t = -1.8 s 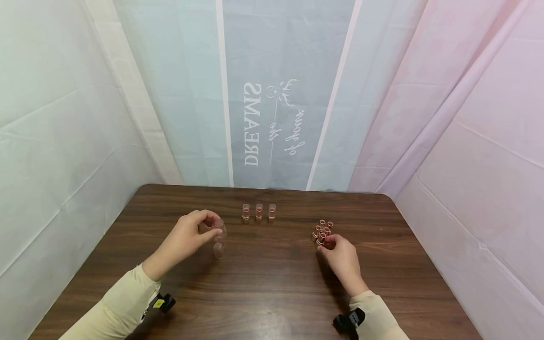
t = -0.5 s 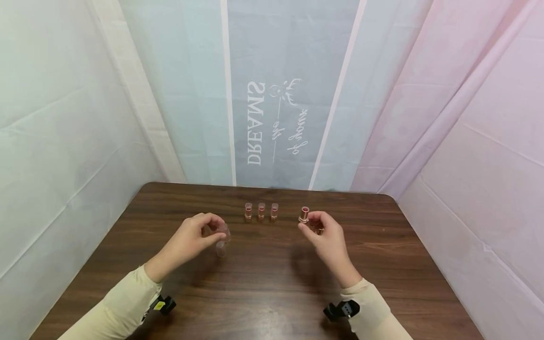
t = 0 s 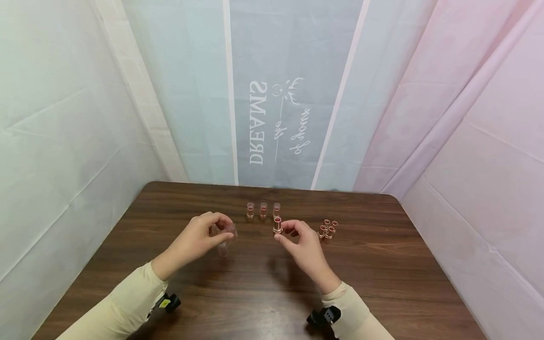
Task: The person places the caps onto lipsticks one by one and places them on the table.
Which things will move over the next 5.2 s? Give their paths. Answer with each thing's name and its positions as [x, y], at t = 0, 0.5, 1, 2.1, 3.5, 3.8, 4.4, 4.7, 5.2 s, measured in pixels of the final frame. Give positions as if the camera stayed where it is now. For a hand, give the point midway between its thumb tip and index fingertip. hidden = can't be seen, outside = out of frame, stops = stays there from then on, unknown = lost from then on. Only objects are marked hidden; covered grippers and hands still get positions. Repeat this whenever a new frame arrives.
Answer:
rose-gold lipstick: [277, 225] [272, 230] [272, 233] [272, 232] [286, 205] [287, 211] stops
clear lipstick cap: [232, 231] [259, 215] [271, 219] [272, 226] [287, 200] [287, 206] stops
left hand: [235, 233] [263, 217] [274, 221] [272, 231] [230, 233] [227, 231] stops
right hand: [280, 234] [275, 239] [274, 240] [275, 240] [291, 210] [291, 215] [293, 218] [298, 207] [317, 209]

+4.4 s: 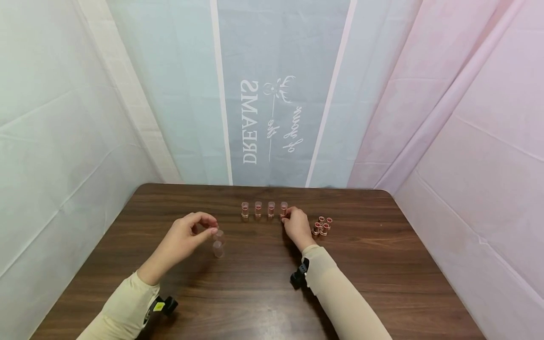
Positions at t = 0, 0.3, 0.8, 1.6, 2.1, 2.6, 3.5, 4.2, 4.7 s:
rose-gold lipstick: [328, 223] [328, 223] [328, 223] [328, 223] [328, 223] [328, 223] [328, 223] [312, 201] [274, 225]
clear lipstick cap: [208, 225] [208, 225] [208, 225] [208, 225] [208, 225] [207, 224] [206, 222] [208, 220] [228, 209]
left hand: [219, 229] [218, 229] [218, 230] [210, 223] [210, 226] [207, 223] [207, 224] [211, 222] [232, 211]
right hand: [288, 217] [292, 206] [310, 208] [321, 206] [332, 201] [338, 215] [333, 230] [315, 210] [278, 235]

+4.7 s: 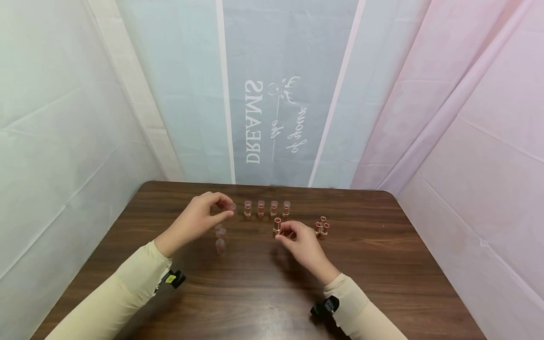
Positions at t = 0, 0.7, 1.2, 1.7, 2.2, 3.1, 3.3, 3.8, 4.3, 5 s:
rose-gold lipstick: [277, 226] [268, 236] [266, 235] [266, 233] [260, 233] [246, 222] stops
clear lipstick cap: [232, 211] [265, 219] [265, 224] [265, 225] [259, 226] [246, 217] stops
left hand: [235, 212] [268, 219] [270, 225] [268, 226] [263, 227] [221, 239] [222, 241] [223, 247] [227, 254] [224, 250]
right hand: [280, 236] [271, 241] [270, 240] [270, 237] [263, 237] [251, 228] [251, 230] [252, 232] [269, 227] [323, 222]

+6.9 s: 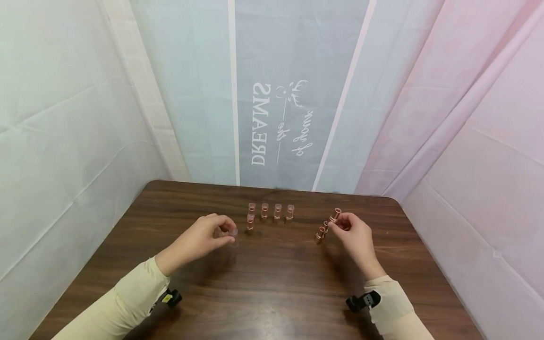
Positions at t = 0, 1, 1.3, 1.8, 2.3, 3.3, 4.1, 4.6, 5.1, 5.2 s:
rose-gold lipstick: [335, 215] [274, 224] [267, 225] [265, 227] [265, 225] [264, 217] [263, 225] stops
clear lipstick cap: [233, 235] [253, 215] [261, 208] [264, 213] [264, 217] [265, 211] [263, 221] stops
left hand: [238, 239] [258, 218] [265, 209] [268, 215] [269, 219] [233, 228] [223, 239] [223, 238] [221, 230] [222, 228]
right hand: [336, 224] [277, 233] [271, 234] [267, 234] [267, 232] [267, 223] [267, 231] [270, 223] [297, 221] [304, 223]

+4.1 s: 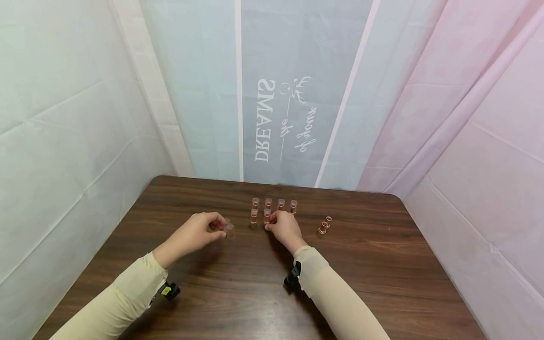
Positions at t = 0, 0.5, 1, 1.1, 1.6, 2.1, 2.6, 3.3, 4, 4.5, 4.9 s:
rose-gold lipstick: [324, 228] [324, 228] [324, 228] [324, 228] [324, 228] [324, 228] [324, 228] [320, 227] [320, 223] [290, 214] [272, 220]
clear lipstick cap: hidden hidden [226, 223] [226, 223] [226, 223] [225, 222] [221, 217] [221, 214] [224, 215] [227, 212] [244, 203]
left hand: [228, 233] [228, 231] [226, 224] [226, 222] [229, 224] [229, 224] [224, 218] [224, 216] [227, 215] [232, 215] [249, 201]
right hand: [270, 226] [274, 218] [300, 215] [307, 217] [326, 220] [333, 224] [333, 231] [323, 236] [323, 230] [292, 223] [275, 229]

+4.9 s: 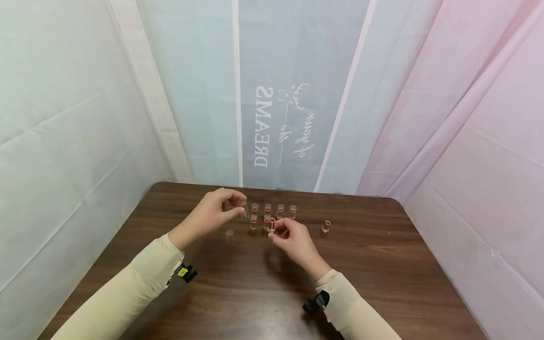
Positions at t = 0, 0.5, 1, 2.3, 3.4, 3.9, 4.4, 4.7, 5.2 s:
rose-gold lipstick: [271, 226] [269, 226] [273, 223] [281, 217] [280, 225] stops
clear lipstick cap: [243, 209] [268, 213] [271, 216] [281, 211] [281, 220] stops
left hand: [248, 207] [274, 212] [277, 217] [238, 225] [234, 231] [230, 234] [233, 237] [234, 238] [234, 232]
right hand: [275, 234] [272, 234] [275, 228] [283, 224] [291, 225] [331, 224] [338, 228] [336, 228] [331, 231]

